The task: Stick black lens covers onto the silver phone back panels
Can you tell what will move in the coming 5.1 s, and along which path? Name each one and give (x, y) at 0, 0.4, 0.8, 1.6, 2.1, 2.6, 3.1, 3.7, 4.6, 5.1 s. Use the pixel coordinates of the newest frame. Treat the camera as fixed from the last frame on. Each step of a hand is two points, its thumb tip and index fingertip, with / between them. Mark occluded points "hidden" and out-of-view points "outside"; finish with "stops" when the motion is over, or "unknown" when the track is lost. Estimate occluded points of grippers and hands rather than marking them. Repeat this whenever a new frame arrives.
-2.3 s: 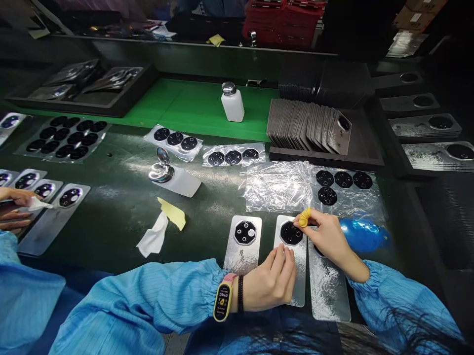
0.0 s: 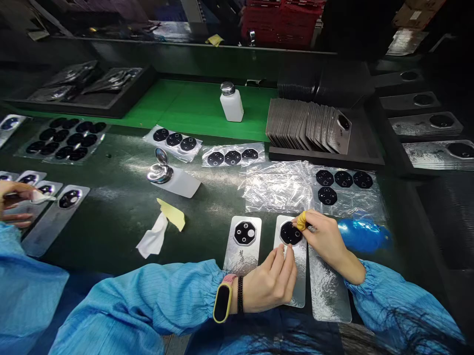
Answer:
silver phone back panel: (290, 260) (290, 260) (290, 260) (290, 260) (290, 260) (291, 262) (300, 280) (305, 287) (315, 267) (308, 274)
black lens cover: (291, 233) (291, 234) (291, 233) (291, 234) (290, 233) (296, 237) (304, 250) (309, 260) (312, 255) (307, 249)
left hand: (290, 271)/(292, 254) (290, 270)/(293, 253) (290, 270)/(293, 254) (291, 272)/(292, 256) (290, 268)/(292, 256) (293, 259)/(306, 251) (286, 233)/(304, 248) (296, 243)/(300, 262) (301, 243)/(296, 259) (305, 240)/(302, 264)
right hand: (303, 222)/(302, 232) (306, 224)/(305, 237) (304, 225)/(304, 242) (306, 226)/(299, 245) (304, 226)/(293, 241) (308, 223)/(312, 227) (320, 231)/(324, 228) (331, 247)/(332, 240) (331, 266)/(331, 261) (317, 241)/(317, 237)

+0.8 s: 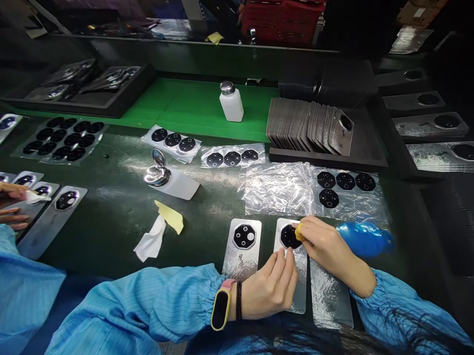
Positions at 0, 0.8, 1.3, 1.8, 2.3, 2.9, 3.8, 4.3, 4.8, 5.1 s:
silver phone back panel: (290, 265) (290, 265) (290, 265) (291, 267) (301, 287) (306, 296) (317, 275) (309, 282) (303, 282) (304, 275)
silver phone back panel: (241, 263) (241, 263) (241, 263) (241, 263) (241, 263) (241, 263) (241, 263) (241, 263) (241, 264) (241, 275)
black lens cover: (292, 237) (291, 237) (291, 236) (297, 240) (305, 255) (310, 266) (314, 260) (308, 254) (296, 243) (295, 238)
left hand: (291, 275)/(294, 258) (291, 276)/(292, 260) (290, 273)/(293, 259) (293, 263)/(307, 255) (287, 237)/(305, 253) (297, 249)/(301, 268) (302, 249)/(297, 265) (306, 247)/(303, 270) (241, 276)/(258, 263) (235, 306)/(249, 292)
right hand: (305, 228)/(305, 247) (307, 229)/(300, 249) (305, 230)/(294, 245) (309, 227)/(313, 230) (322, 238)/(326, 233) (334, 255)/(334, 246) (334, 275)/(334, 269) (319, 247)/(319, 242) (299, 224)/(310, 236) (320, 208)/(323, 216)

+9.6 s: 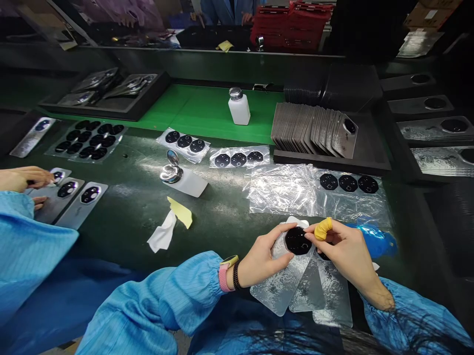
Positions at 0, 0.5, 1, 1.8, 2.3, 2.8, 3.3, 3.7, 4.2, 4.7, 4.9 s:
black lens cover: (298, 241) (298, 241) (298, 241) (296, 239) (296, 240) (296, 241) (295, 241) (297, 242) (298, 250) stops
left hand: (292, 254)/(299, 225) (292, 254)/(299, 225) (293, 250)/(298, 226) (292, 250)/(293, 227) (291, 252)/(292, 230) (289, 253)/(292, 230) (290, 255)/(285, 217) (290, 250)/(290, 217) (285, 246)/(289, 248) (289, 243)/(288, 245) (289, 240)/(287, 242)
right hand: (305, 228)/(319, 242) (305, 228)/(314, 242) (308, 227)/(320, 249) (313, 233)/(312, 249) (318, 239)/(308, 249) (317, 244)/(304, 249) (312, 254)/(299, 257) (326, 235)/(330, 216) (310, 243)/(324, 269) (314, 245)/(328, 273) (320, 241)/(327, 267)

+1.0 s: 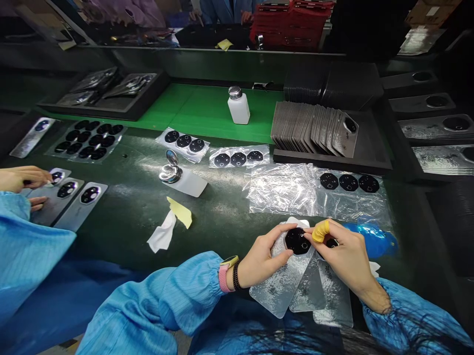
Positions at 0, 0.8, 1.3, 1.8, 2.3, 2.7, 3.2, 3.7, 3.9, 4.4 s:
silver phone back panel: (284, 270) (284, 270) (284, 270) (285, 268) (285, 262) (290, 262) (291, 265) (291, 274) (286, 276) (290, 275)
black lens cover: (298, 241) (296, 239) (297, 240) (297, 241) (295, 241) (297, 242) (298, 250) (299, 251) (298, 248) (300, 246)
left hand: (293, 250)/(299, 226) (292, 250)/(293, 226) (291, 252)/(292, 230) (289, 253)/(292, 230) (290, 255)/(285, 217) (290, 251)/(290, 217) (285, 246)/(289, 248) (289, 243)/(288, 245) (289, 240)/(287, 242) (288, 255)/(303, 238)
right hand: (308, 227)/(320, 249) (313, 233)/(313, 249) (319, 239)/(308, 250) (317, 245)/(304, 250) (313, 255)/(299, 257) (327, 235)/(331, 216) (310, 244)/(325, 270) (314, 245)/(329, 273) (321, 241)/(327, 267) (316, 231)/(317, 253)

